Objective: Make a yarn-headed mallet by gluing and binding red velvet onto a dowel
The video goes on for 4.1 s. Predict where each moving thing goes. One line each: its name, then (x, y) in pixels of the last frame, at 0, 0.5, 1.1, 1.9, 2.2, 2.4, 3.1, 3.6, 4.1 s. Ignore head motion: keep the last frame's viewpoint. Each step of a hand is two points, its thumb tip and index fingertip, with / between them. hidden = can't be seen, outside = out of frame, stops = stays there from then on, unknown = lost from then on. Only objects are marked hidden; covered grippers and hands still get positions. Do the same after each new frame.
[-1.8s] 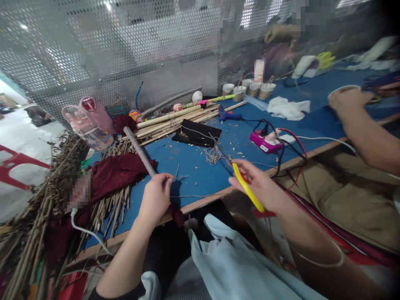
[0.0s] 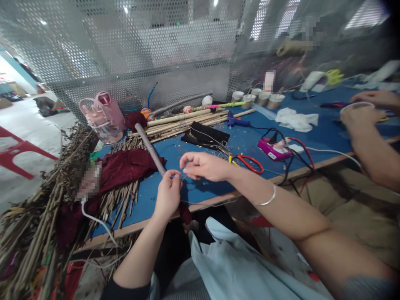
strand of grey yarn: (182, 175) (180, 176) (167, 177) (167, 166) (170, 167) (170, 166) (174, 174) (168, 167) (168, 172)
left hand: (181, 174)/(180, 175) (172, 171)/(170, 171) (164, 170)/(159, 166) (175, 176)/(161, 153) (174, 173)/(160, 159) (174, 173)/(172, 164) (157, 162)/(159, 169) (168, 171)/(172, 175) (170, 175)/(176, 172)
right hand: (186, 168)/(185, 168) (189, 194)/(187, 193) (170, 182)/(165, 176) (171, 172)/(168, 171) (172, 170)/(168, 174) (172, 171)/(171, 177) (186, 180)/(184, 186) (173, 181)/(166, 181) (168, 178)/(170, 190)

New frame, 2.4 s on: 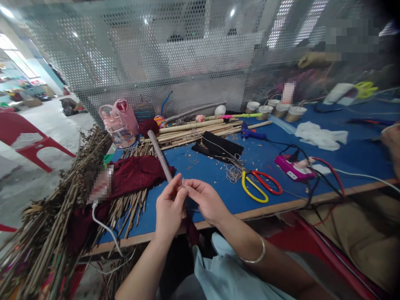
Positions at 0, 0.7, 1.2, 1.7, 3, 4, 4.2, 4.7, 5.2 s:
strand of grey yarn: (183, 184) (186, 191) (182, 185) (181, 189) (180, 201) (183, 197) (182, 199) (185, 188) (180, 195)
left hand: (185, 187)/(183, 176) (170, 176)/(170, 182) (180, 186)/(183, 190) (180, 189)/(186, 186) (180, 204)/(182, 200) (180, 198)/(182, 203) (181, 200)/(180, 198) (187, 208)/(179, 197) (179, 195)/(175, 187)
right hand: (184, 186)/(182, 192) (197, 196)/(194, 201) (185, 199)/(177, 196) (179, 193)/(180, 205) (182, 200)/(182, 204) (181, 201)/(181, 200) (181, 201)/(181, 201) (183, 196)/(185, 199) (186, 196)/(181, 196)

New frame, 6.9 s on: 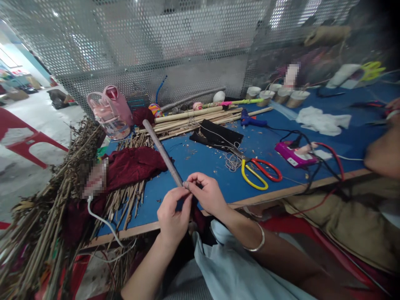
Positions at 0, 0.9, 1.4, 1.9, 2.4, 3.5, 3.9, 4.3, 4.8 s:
strand of grey yarn: (186, 185) (187, 189) (181, 191) (182, 183) (189, 180) (207, 170) (205, 171) (204, 172) (201, 174)
left hand: (189, 199)/(189, 193) (187, 191)/(185, 191) (174, 183)/(175, 187) (167, 183)/(163, 182) (168, 187)/(156, 183) (189, 184)/(182, 197) (186, 185)/(181, 198) (185, 185)/(181, 198) (171, 183)/(177, 184)
right hand: (186, 183)/(187, 185) (187, 186)/(188, 190) (189, 192)/(189, 192) (196, 180)/(194, 185) (210, 171)/(209, 176) (226, 153)/(223, 156) (227, 154)/(223, 157) (226, 155)/(223, 157) (224, 158)/(222, 162)

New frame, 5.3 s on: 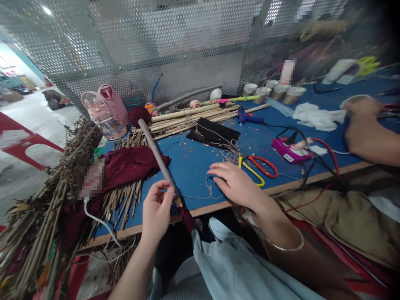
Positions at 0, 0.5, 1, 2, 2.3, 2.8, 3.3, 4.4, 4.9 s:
grey-wrapped dowel mallet with red velvet ends: (164, 167) (164, 167) (164, 167) (164, 167) (166, 175) (180, 167) (165, 248) (172, 223) (167, 226)
strand of grey yarn: (208, 185) (219, 214) (227, 212) (191, 188) (191, 188) hidden hidden (176, 155) (185, 175)
left hand: (173, 187)/(169, 184) (211, 224)/(213, 219) (210, 214)/(214, 201) (162, 206)/(161, 199) (172, 203)/(178, 189) (207, 219)/(217, 207) (251, 176)/(235, 178) (168, 164)/(174, 166) (183, 169)/(180, 170)
right hand: (215, 177)/(206, 175) (239, 218)/(240, 223) (240, 218)/(243, 214) (184, 217)/(189, 204) (182, 206)/(180, 180) (257, 232)/(230, 196) (258, 164)/(237, 161) (183, 154)/(184, 163) (196, 187)/(192, 204)

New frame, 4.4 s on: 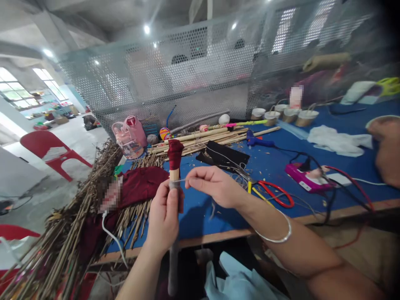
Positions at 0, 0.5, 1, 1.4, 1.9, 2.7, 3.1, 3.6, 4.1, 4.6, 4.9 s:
grey-wrapped dowel mallet with red velvet ends: (174, 243) (170, 246) (169, 241) (168, 238) (167, 242) (155, 232) (158, 239) (156, 230) (165, 224) (165, 220) (165, 212)
strand of grey yarn: (182, 181) (188, 201) (189, 181) (186, 184) (182, 182) (177, 180) (176, 188) (179, 178) (178, 186) stops
left hand: (175, 189)/(180, 190) (188, 193)/(186, 194) (174, 189)/(181, 194) (170, 185)/(185, 192) (174, 188)/(179, 190) (175, 187)/(175, 189) (174, 188)/(177, 184) (172, 188)/(176, 186) (168, 181)/(177, 190) (169, 181)/(168, 177) (158, 174)/(159, 187)
right hand: (187, 181)/(188, 189) (194, 213)/(192, 228) (194, 180)/(192, 185) (190, 183)/(188, 187) (186, 183)/(185, 187) (176, 183)/(181, 183) (178, 193)/(177, 200) (180, 177)/(181, 184) (177, 187)/(181, 190) stops

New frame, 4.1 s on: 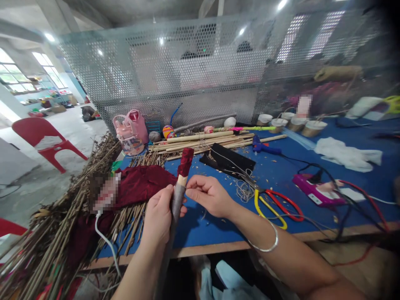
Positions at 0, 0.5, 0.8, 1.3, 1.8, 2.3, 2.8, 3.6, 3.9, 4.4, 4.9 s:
grey-wrapped dowel mallet with red velvet ends: (171, 236) (173, 233) (173, 225) (175, 216) (176, 237) (177, 236) (173, 247) (174, 248) (175, 248) stops
strand of grey yarn: (185, 190) (184, 187) (184, 188) (185, 190) (190, 188) (189, 187) (184, 190) (186, 187) (186, 188) (185, 188) (192, 200)
left hand: (173, 183)/(182, 194) (175, 185)/(172, 179) (161, 175)/(162, 189) (186, 200)/(176, 189) (183, 194)/(180, 187) (182, 192)/(183, 191) (186, 193)/(178, 189) (187, 194)/(179, 190) (187, 189)/(185, 190) (182, 187)/(182, 198) (186, 191)/(188, 192)
right hand: (185, 192)/(188, 195) (184, 190)/(189, 194) (184, 191)/(188, 195) (186, 192)/(187, 197) (191, 188)/(192, 195) (188, 188)/(184, 185) (189, 192)/(186, 195) (187, 186)/(189, 189) (187, 188)/(189, 190) (187, 191)/(188, 196) (185, 187)/(188, 188)

